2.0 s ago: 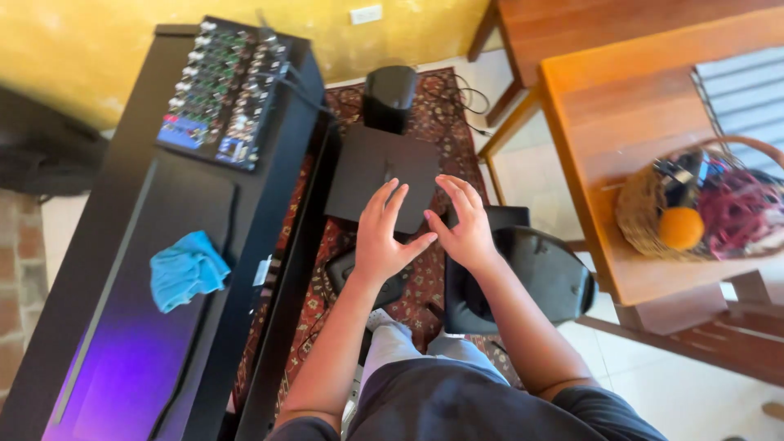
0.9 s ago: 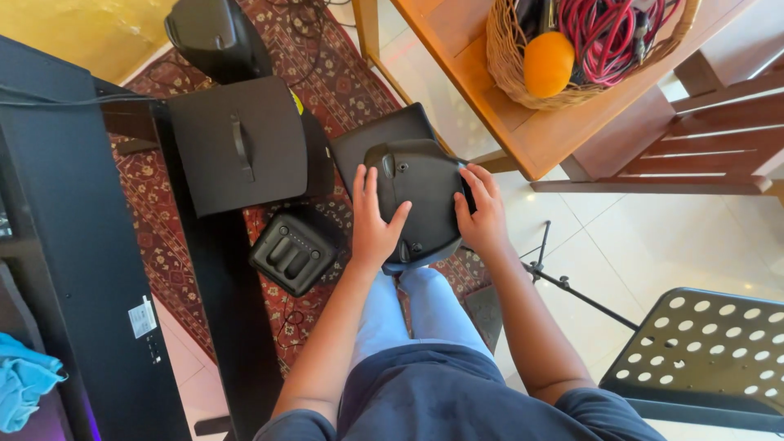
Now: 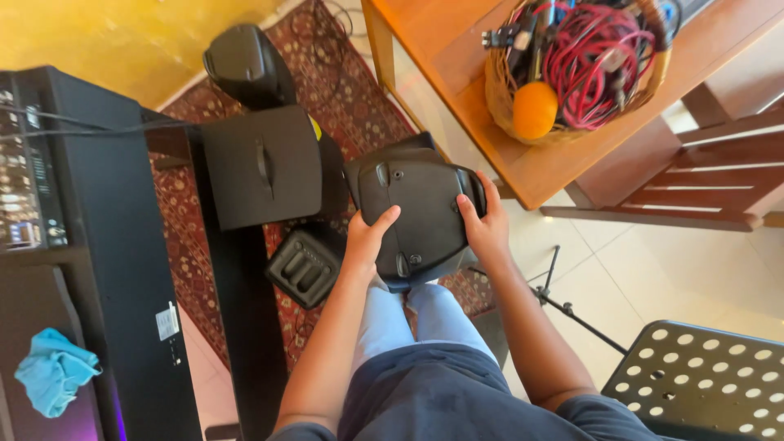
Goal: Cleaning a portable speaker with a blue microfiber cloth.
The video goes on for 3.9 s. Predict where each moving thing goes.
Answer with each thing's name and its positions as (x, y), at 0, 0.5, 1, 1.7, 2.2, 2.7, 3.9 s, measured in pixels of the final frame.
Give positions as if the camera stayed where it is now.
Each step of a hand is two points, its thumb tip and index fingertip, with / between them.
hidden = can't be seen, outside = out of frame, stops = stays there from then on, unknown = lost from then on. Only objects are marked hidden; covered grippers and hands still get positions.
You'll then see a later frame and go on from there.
large black PA speaker: (419, 214) (405, 127) (403, 29) outside outside outside outside
left hand: (397, 209)/(393, 201) (359, 115)/(361, 101) outside outside outside outside outside
right hand: (463, 194)/(480, 172) (486, 75)/(496, 34) outside outside outside outside outside

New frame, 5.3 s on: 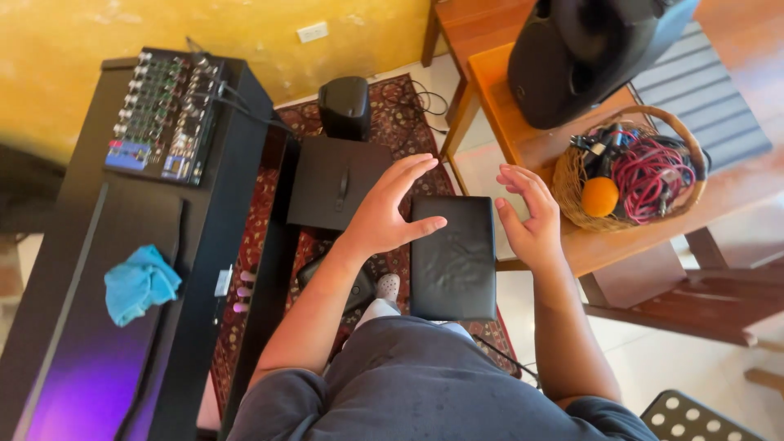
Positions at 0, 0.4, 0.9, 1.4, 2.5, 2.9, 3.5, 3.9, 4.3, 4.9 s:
portable speaker with recessed handle: (333, 282) (333, 282) (333, 282) (333, 282) (333, 282) (333, 282) (333, 282) (344, 266) (350, 274) (324, 280)
left hand: (443, 223)/(435, 162) (424, 285)/(391, 233) (359, 343)/(313, 312) (294, 375)/(251, 351) (264, 287)/(240, 281) (267, 277)/(249, 270) (290, 264)/(277, 255) (327, 271)/(314, 261) (326, 277)/(326, 275) (302, 287)/(297, 282)
right hand: (500, 199)/(503, 169) (488, 221)/(478, 201) (385, 282)/(365, 269) (301, 332)/(278, 324) (270, 271)/(253, 260) (275, 268)/(261, 256) (288, 258)/(279, 246) (325, 270)/(320, 260) (333, 277)/(327, 270) (311, 286)/(304, 276)

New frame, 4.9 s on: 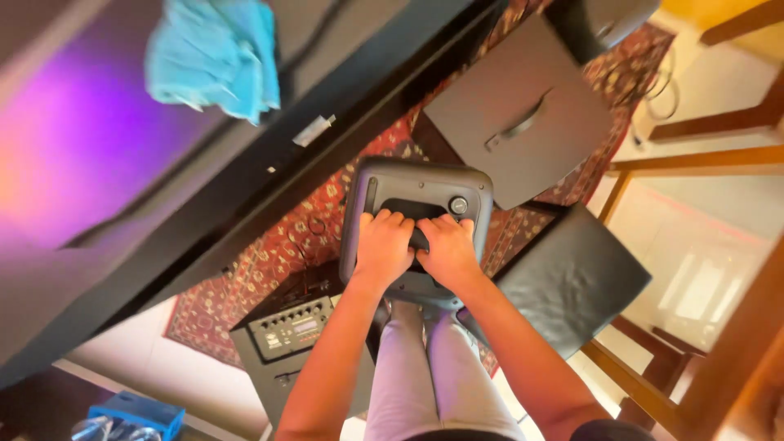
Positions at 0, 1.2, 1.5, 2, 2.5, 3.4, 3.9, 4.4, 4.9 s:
portable speaker with recessed handle: (416, 230) (671, 372) (667, 372) (644, 355) (689, 376) (716, 404) stops
left hand: (407, 244)/(408, 232) outside (733, 427)/(744, 417) (674, 379)/(683, 369) (702, 407)/(736, 377) outside outside outside outside
right hand: (419, 250)/(421, 230) outside outside/(777, 438) (692, 399)/(708, 385) (713, 411)/(733, 388) outside outside outside outside/(480, 410)

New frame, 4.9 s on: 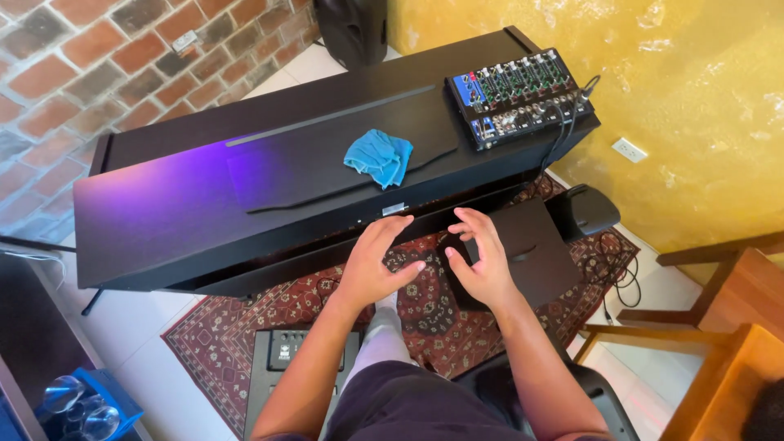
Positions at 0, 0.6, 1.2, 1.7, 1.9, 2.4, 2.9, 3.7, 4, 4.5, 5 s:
blue microfiber cloth: (379, 157) (379, 157) (384, 145) (434, 117) (500, 153) (645, 322) (679, 372) (710, 369) (685, 365) (657, 375) (743, 409)
left hand: (421, 268)/(410, 219) (376, 175)/(367, 146) (370, 154)/(375, 142) (435, 126)/(433, 104) (491, 153)/(492, 139) (657, 298)/(663, 290) (674, 326)/(699, 338) (718, 323)/(744, 328) (672, 353)/(718, 341) (646, 348)/(718, 339) (767, 320)/outside
right hand: (451, 250)/(459, 213) (399, 176)/(403, 143) (391, 160)/(391, 145) (459, 115)/(461, 119) (535, 146)/(535, 152) (681, 329)/(675, 335) (705, 401)/(722, 431) (731, 424)/(742, 389) (673, 385)/(744, 391) (632, 376)/(680, 376) outside

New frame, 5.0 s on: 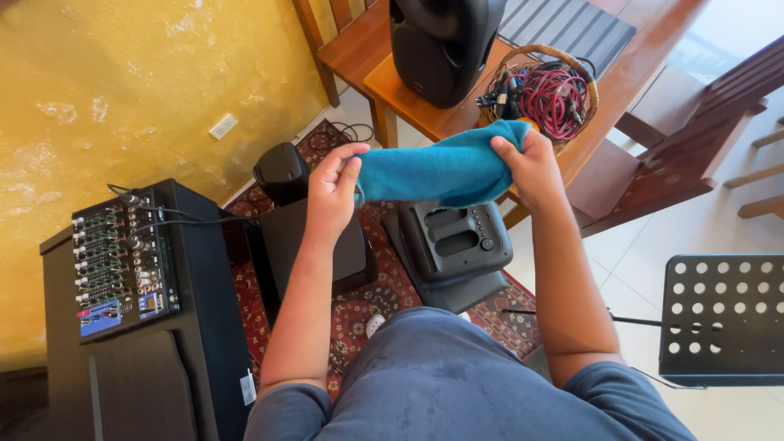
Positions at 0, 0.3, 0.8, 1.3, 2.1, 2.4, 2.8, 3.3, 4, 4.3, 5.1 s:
blue microfiber cloth: (439, 172) (428, 181) (427, 164) (430, 173) (417, 197) (421, 204) (428, 212) (427, 192) (459, 197) (469, 193) (484, 230)
left hand: (359, 159)/(360, 143) (354, 163)/(349, 136) (339, 169)/(328, 156) (333, 167)/(324, 162) (404, 194)/(408, 177) (389, 197)/(393, 182) (382, 210)/(386, 200) (412, 193)/(377, 124) (432, 197)/(431, 176) (447, 184)/(442, 170) (466, 201)/(473, 175)
right hand: (494, 140)/(491, 136) (492, 161)/(490, 139) (507, 145)/(511, 116) (518, 141)/(526, 131) (436, 194)/(429, 164) (453, 182)/(460, 177) (456, 202)/(468, 190) (448, 218)/(455, 135) (489, 191)/(495, 173) (507, 183)/(517, 169) (524, 208)/(535, 196)

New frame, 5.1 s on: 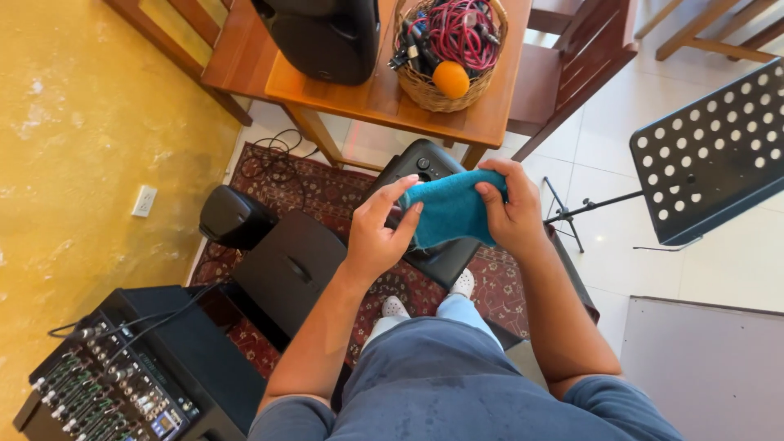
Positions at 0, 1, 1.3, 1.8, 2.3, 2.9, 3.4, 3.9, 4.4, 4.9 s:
blue microfiber cloth: (452, 208) (443, 195) (443, 195) (418, 192) (425, 192) (426, 195) (419, 191) (425, 179) (431, 194) (438, 209)
left hand: (420, 204)/(414, 178) (468, 199)/(450, 158) (447, 191)/(432, 153) (419, 196)/(411, 170) (414, 200)/(409, 179) (417, 201)/(412, 181) (415, 197)/(410, 180) (416, 195)/(411, 179) (415, 194)/(410, 182) (415, 194)/(410, 187)
right hand: (480, 182)/(486, 165) (470, 183)/(475, 153) (459, 172)/(464, 148) (424, 189)/(433, 165) (415, 204)/(411, 184) (413, 201)/(410, 183) (418, 204)/(407, 197) (428, 191)/(420, 177) (428, 210)/(423, 196) (414, 221)/(415, 215)

